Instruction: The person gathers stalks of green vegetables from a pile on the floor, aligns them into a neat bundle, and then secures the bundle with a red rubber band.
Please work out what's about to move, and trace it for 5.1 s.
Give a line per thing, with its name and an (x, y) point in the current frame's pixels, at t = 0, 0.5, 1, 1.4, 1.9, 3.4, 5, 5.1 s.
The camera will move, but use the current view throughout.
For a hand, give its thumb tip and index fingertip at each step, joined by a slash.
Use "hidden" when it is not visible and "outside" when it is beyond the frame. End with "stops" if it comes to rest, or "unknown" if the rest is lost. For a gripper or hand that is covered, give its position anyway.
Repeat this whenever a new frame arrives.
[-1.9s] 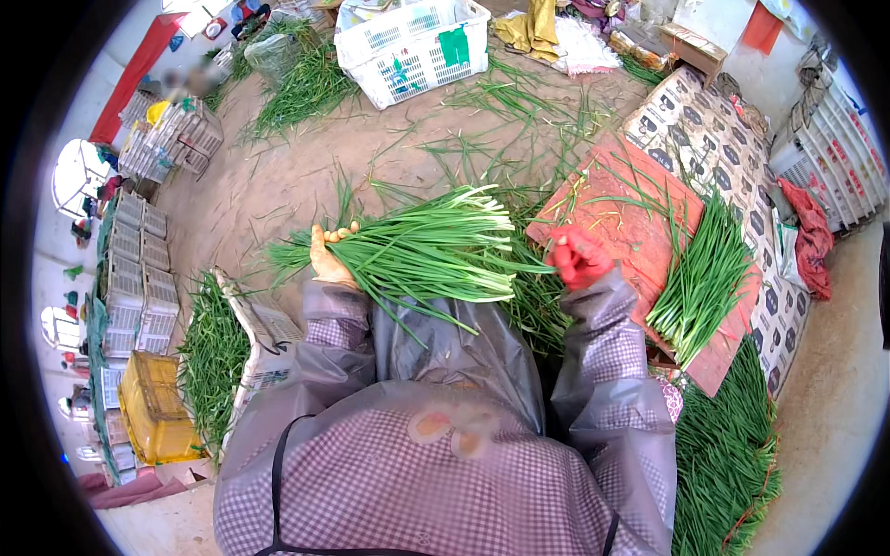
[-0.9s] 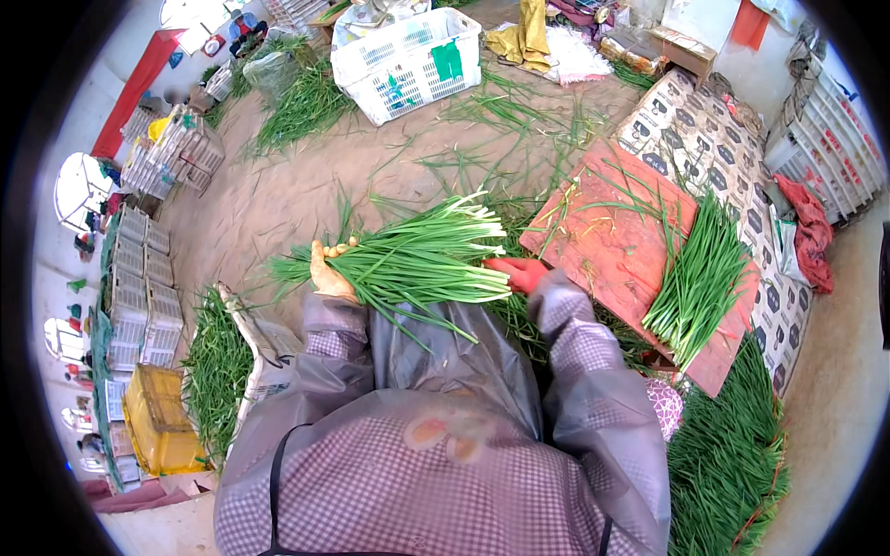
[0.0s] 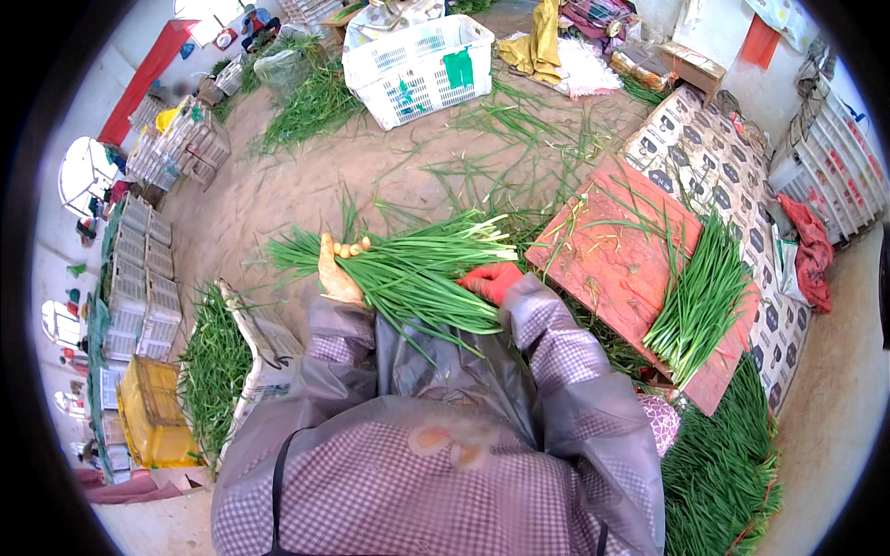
bunch of green chives: (410, 271) (410, 268) (420, 264) (426, 262) (414, 260) (447, 350) (444, 336) (447, 337)
left hand: (326, 237)/(336, 254) (318, 256)/(330, 266) (327, 250)/(337, 262) (333, 245)/(344, 256) (317, 227)/(332, 238) (339, 308)/(359, 285) (435, 343)/(492, 315) (438, 345)/(495, 320)
right hand: (464, 286)/(462, 282) (556, 335)/(557, 331) (509, 287)/(506, 274) (510, 275)/(512, 248) (525, 350)/(530, 339) (524, 285)/(495, 266) (509, 337)/(514, 257) (499, 334)/(512, 246)

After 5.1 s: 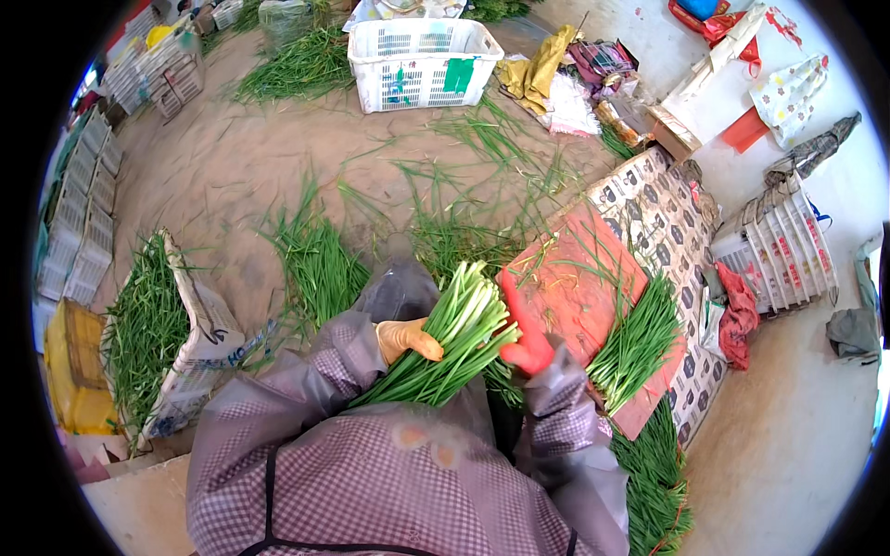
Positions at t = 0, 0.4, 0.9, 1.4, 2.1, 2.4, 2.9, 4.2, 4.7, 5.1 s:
bunch of green chives: (442, 347) (440, 358) (526, 306) (560, 235) (533, 295) (519, 295) (517, 285) (514, 261) (510, 258) (501, 267)
left hand: (440, 356)/(484, 338) (434, 369)/(469, 371) (430, 322)/(453, 272) (472, 267)/(504, 311) (481, 334)/(498, 353) (478, 356)/(489, 359) (483, 348)/(505, 335) (476, 332)/(496, 324) (477, 337)/(498, 322) (477, 339)/(494, 330)
right hand: (498, 353)/(512, 275) (468, 311)/(480, 246) (640, 241)/(673, 186) (495, 292)/(464, 262) (532, 333)/(515, 320) (532, 324)/(518, 312) (591, 313)/(574, 310) (584, 345)/(576, 341) (487, 330)/(490, 318) (499, 335)/(504, 330)

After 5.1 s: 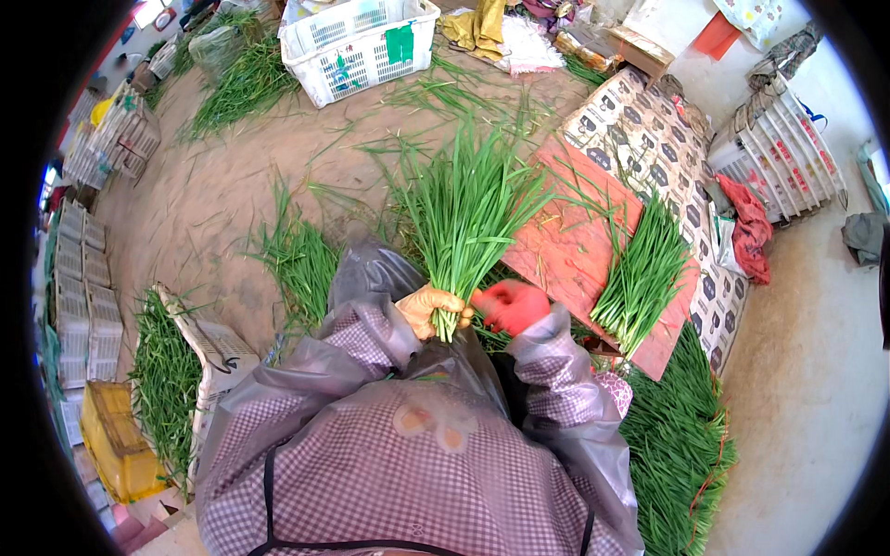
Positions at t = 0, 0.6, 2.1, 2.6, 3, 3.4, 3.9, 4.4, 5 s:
bunch of green chives: (466, 227) (462, 215) (456, 200) (457, 189) (554, 223) (568, 212) (482, 267) (468, 242) (466, 249)
left hand: (456, 308)/(474, 294) (460, 303)/(476, 288) (461, 295)/(475, 280) (462, 291)/(478, 269) (459, 260)/(472, 212) (475, 280)/(477, 215) (470, 311)/(491, 283) (457, 306)/(496, 289) (472, 303)/(493, 278)
right hand: (479, 299)/(486, 291) (489, 353)/(475, 352) (483, 270)/(483, 247) (500, 285)/(513, 267) (464, 247)/(480, 220) (520, 225)/(514, 211) (473, 310)/(457, 284) (456, 323)/(430, 299) (507, 243)/(509, 231)

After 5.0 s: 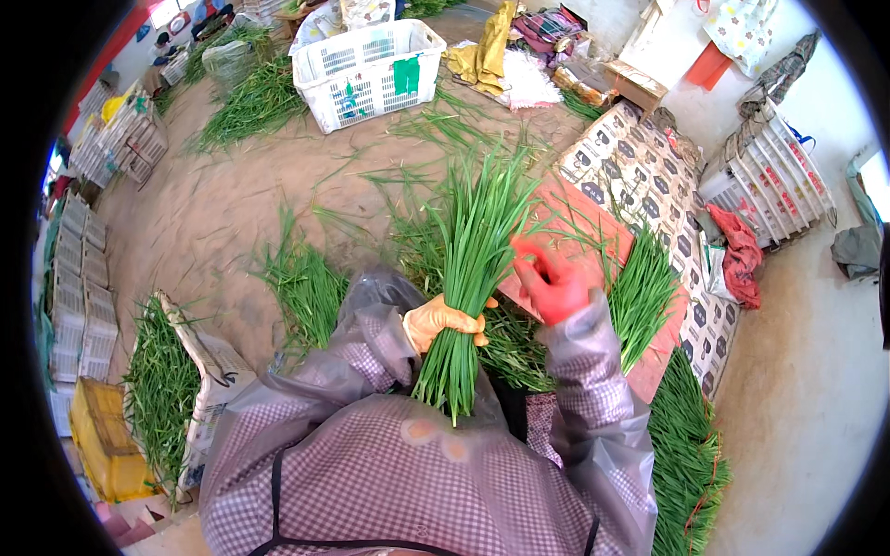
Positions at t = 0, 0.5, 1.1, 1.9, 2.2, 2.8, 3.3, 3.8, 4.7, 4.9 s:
bunch of green chives: (470, 278) (482, 273) (473, 278) (489, 277) (482, 280) (494, 312) (456, 243) (424, 228) (361, 196) (364, 201)
left hand: (474, 327)/(494, 306) (480, 331)/(501, 310) (473, 330)/(501, 310) (482, 332)/(508, 312) (477, 328)/(502, 310) (501, 338)/(518, 323) (472, 263)/(489, 241) (435, 217)/(441, 198) (364, 176)/(363, 163) (358, 180)/(358, 164)
right hand: (509, 273)/(510, 262) (580, 195)/(586, 167) (505, 255)/(509, 231) (567, 181)/(561, 166) (505, 248)/(501, 219) (501, 229)/(510, 223) (537, 239)/(534, 236) (512, 347)/(512, 352) (519, 358)/(523, 347) (470, 293)/(470, 275)

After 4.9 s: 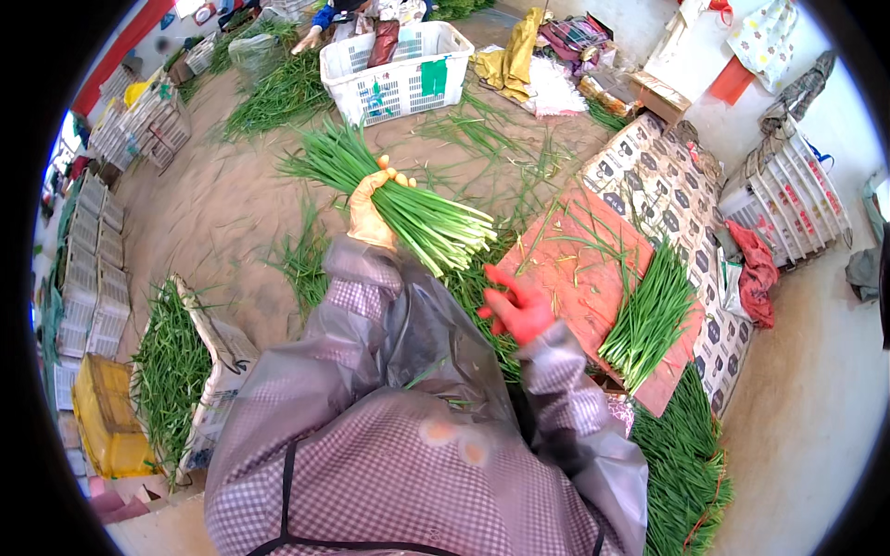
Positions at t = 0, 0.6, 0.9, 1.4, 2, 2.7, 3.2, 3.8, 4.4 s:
bunch of green chives: (389, 197) (391, 197) (392, 195) (384, 196) (389, 193) (528, 291) (715, 301) (657, 315) (660, 321)
left hand: (384, 176)/(385, 160) (385, 183)/(389, 156) (385, 182)/(392, 153) (375, 189)/(382, 156) (374, 195)/(398, 159) (531, 311)/(555, 288) (727, 318)/(723, 303) (647, 337)/(630, 314) (635, 364)/(623, 303)
right hand: (490, 295)/(491, 277) (468, 262)/(468, 270) (470, 263)/(470, 269) (476, 278)/(470, 277) (483, 329)/(481, 337) (532, 311)/(544, 272) (693, 317)/(690, 292) (642, 312)/(660, 309) (690, 339)/(688, 337)

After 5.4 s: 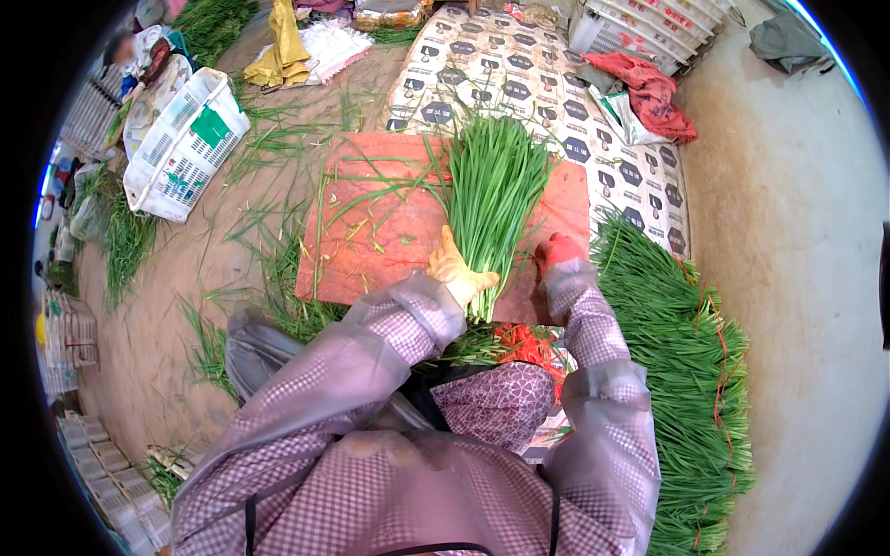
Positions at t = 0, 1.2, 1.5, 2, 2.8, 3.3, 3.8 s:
bunch of green chives: (492, 211) (484, 204) (480, 206) (478, 210) (477, 210) (477, 209) (467, 208)
red rubber band: (538, 239) (427, 252) (428, 256) (417, 258) (421, 252) (423, 244) (429, 246)
left hand: (497, 279)/(445, 229) (490, 272)/(465, 247) (427, 277)/(425, 262) (408, 259)/(403, 257) (411, 249)/(414, 247) (411, 242)/(412, 233) (444, 267)/(449, 249)
right hand: (545, 258)/(544, 247) (441, 248)/(434, 243) (434, 258)/(433, 253) (432, 262)/(432, 259) (429, 258)/(426, 253) (425, 253)/(427, 240) (428, 233)/(418, 234)

